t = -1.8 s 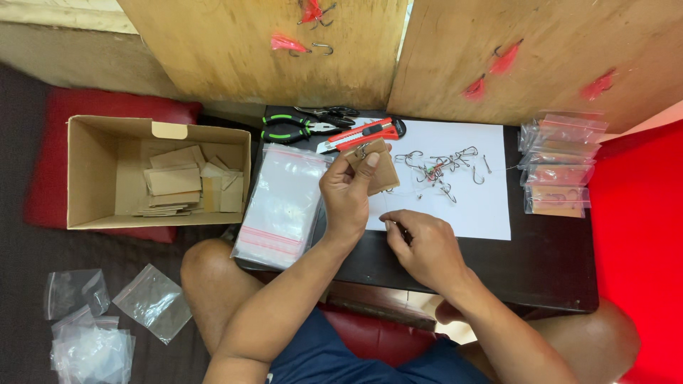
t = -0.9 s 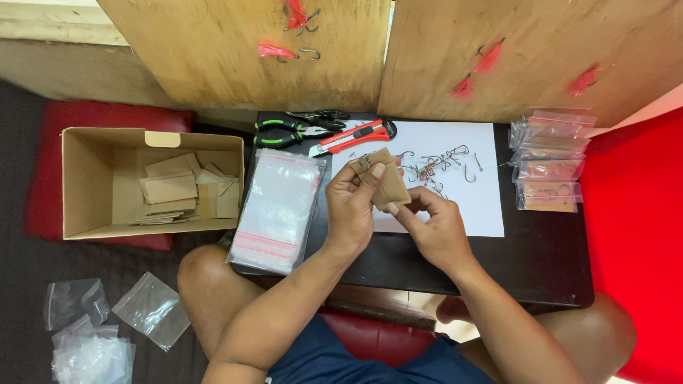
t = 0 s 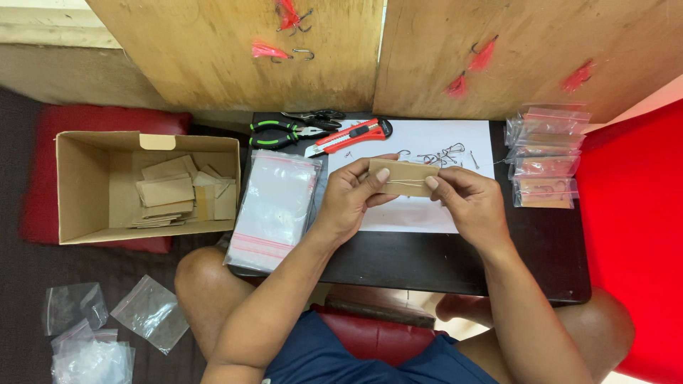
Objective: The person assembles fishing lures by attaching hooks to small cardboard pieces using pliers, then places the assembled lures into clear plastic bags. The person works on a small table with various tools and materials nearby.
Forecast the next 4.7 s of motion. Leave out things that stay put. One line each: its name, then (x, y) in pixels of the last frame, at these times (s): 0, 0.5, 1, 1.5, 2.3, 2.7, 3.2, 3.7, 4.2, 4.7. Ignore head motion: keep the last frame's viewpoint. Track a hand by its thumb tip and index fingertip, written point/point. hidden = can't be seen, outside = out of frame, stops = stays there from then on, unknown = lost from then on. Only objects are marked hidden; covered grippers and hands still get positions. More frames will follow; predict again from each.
brown cardboard card with hooks and line: (403, 178) (404, 177) (417, 186) (423, 207) (411, 197) (403, 194) (393, 194) (387, 185) (384, 177) (393, 175)
left hand: (388, 170)/(391, 157) (391, 169)/(394, 156) (403, 204)/(405, 170) (401, 209)/(411, 207) (392, 195)/(401, 187) (397, 204)/(405, 171) (396, 201)/(400, 182) (389, 193)/(391, 172) (386, 183)/(385, 163) (396, 176)/(390, 168)
right hand: (431, 178)/(428, 181) (422, 184)/(425, 177) (437, 186)/(438, 184) (457, 195)/(442, 203) (422, 198)/(416, 189) (421, 198)/(416, 184) (422, 208)/(419, 169) (453, 190)/(454, 183) (460, 182)/(461, 180) (393, 200)/(390, 199)

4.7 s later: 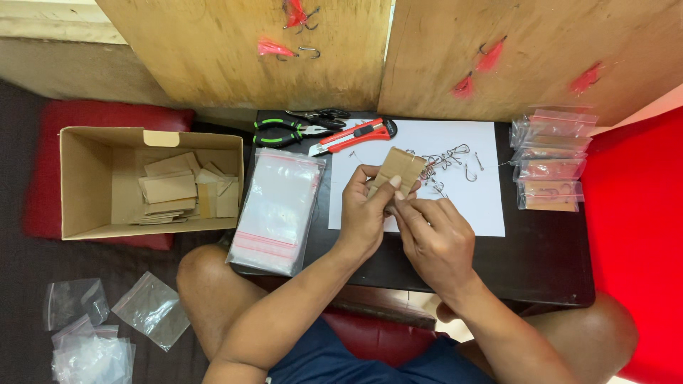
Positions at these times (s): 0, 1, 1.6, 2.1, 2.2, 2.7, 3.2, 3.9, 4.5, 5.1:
brown cardboard card with hooks and line: (398, 175) (390, 172) (410, 195) (428, 175) (429, 174) (426, 174) (427, 179) (421, 175) (418, 177) (415, 181)
left hand: (401, 176)/(395, 168) (398, 172)/(386, 164) (420, 204)/(412, 183) (410, 194)/(412, 162) (413, 197)/(414, 161) (405, 192)/(409, 166) (405, 192)/(409, 161) (401, 178)/(407, 158) (395, 184)/(396, 159) (397, 184)/(398, 164)
right hand: (398, 201)/(395, 200) (391, 211)/(387, 202) (428, 185)/(431, 193) (457, 167)/(458, 184) (458, 167)/(458, 182) (453, 168)/(448, 176) (450, 169)/(448, 179) (447, 169)/(445, 179) (443, 170)/(439, 180) (437, 176)/(433, 171)

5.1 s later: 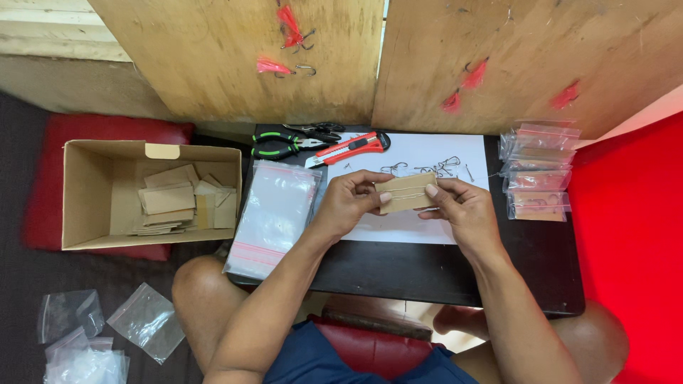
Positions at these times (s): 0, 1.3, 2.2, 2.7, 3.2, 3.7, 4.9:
brown cardboard card with hooks and line: (407, 193) (386, 214) (381, 210) stops
left hand: (390, 195)/(390, 176) (365, 218)/(365, 200) (363, 222)/(358, 195) (364, 226)/(361, 199) (367, 227)/(357, 204) (375, 239)/(360, 187) (276, 168)/(282, 167)
right hand: (428, 188)/(424, 183) (408, 220)/(406, 212) (406, 222)/(410, 204) (406, 222)/(407, 207) (418, 209)/(415, 195) (408, 182)/(401, 163) (314, 163)/(308, 154)

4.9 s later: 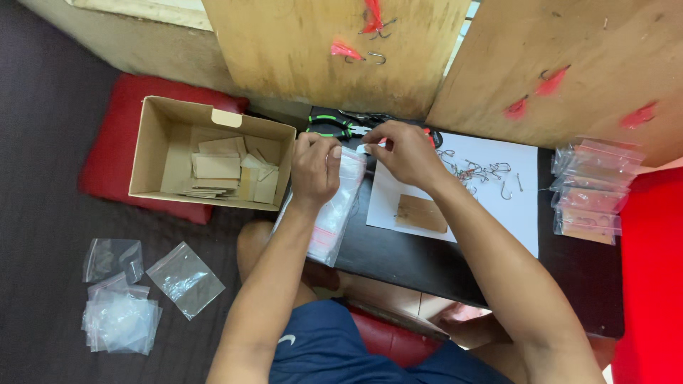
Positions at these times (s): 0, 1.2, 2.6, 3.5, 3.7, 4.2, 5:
small clear zip bag: hidden hidden (471, 192) (487, 220) (493, 217) (485, 216) (469, 238)
left hand: (339, 148)/(341, 149) (322, 139)/(325, 125) (423, 189)/(424, 188) (470, 247)/(465, 240) (454, 244)/(457, 240) (462, 248)/(463, 234) (458, 242)/(460, 240)
right hand: (369, 150)/(365, 141) (342, 152)/(344, 146) (512, 200)/(513, 199) (453, 248)/(465, 255) (446, 249)/(454, 253) (455, 244)/(457, 245) (466, 234)/(464, 249)

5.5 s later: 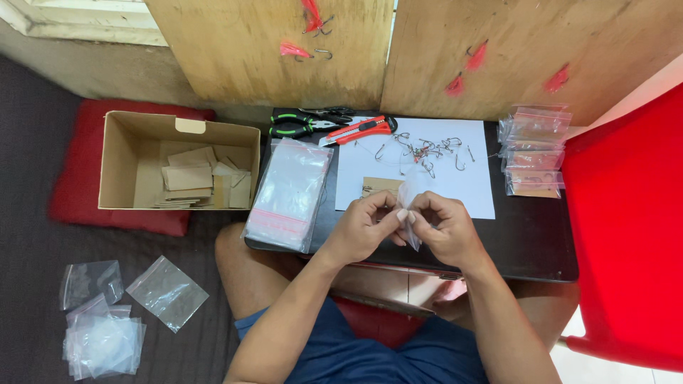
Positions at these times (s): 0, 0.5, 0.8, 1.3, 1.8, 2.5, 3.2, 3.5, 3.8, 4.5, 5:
small clear zip bag: (411, 205) (415, 182) (414, 175) (409, 171) (410, 177) (410, 173) (415, 165) (420, 161) (417, 159) (411, 159) (395, 166)
left hand: (406, 212)/(401, 221) (391, 201)/(384, 210) (402, 202)/(395, 210) (416, 205)/(406, 215) (380, 175)/(377, 183) (382, 177)/(375, 185) (389, 163)/(389, 168) (387, 160)/(387, 168) (376, 149)/(379, 155) (358, 148)/(364, 149) (367, 164)/(368, 124)
right hand: (407, 214)/(412, 222) (436, 192)/(443, 202) (435, 196)/(429, 199) (434, 181)/(423, 180) (437, 190)/(432, 176) (458, 183)/(444, 174) (442, 154)/(430, 167) (453, 154)/(429, 146) (440, 171)/(429, 158) (444, 174)/(430, 152) (404, 215)/(400, 189)

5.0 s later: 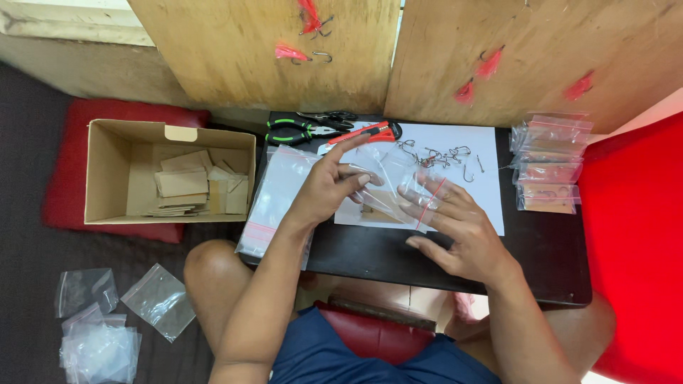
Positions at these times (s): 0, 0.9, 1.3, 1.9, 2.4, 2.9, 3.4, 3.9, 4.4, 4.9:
small clear zip bag: (397, 185) (423, 185) (410, 187) (417, 170) (422, 166) (403, 188) (415, 175) (414, 175) (405, 182) (382, 195)
left hand: (367, 179)/(368, 136) (386, 214)/(389, 156) (374, 170)/(384, 179) (383, 181)/(377, 177) (373, 170)/(370, 189) (365, 153)/(367, 168) (372, 178)/(371, 183) (371, 178)/(367, 184) (426, 220)/(434, 176) (415, 218)/(420, 178)
right hand: (406, 238)/(402, 212) (446, 190)/(430, 191) (431, 200)/(417, 185) (453, 183)/(438, 156) (453, 184)/(443, 154) (435, 194)/(417, 169) (455, 183)/(440, 158) (454, 183)/(439, 157) (415, 209)/(409, 175) (406, 220)/(397, 208)

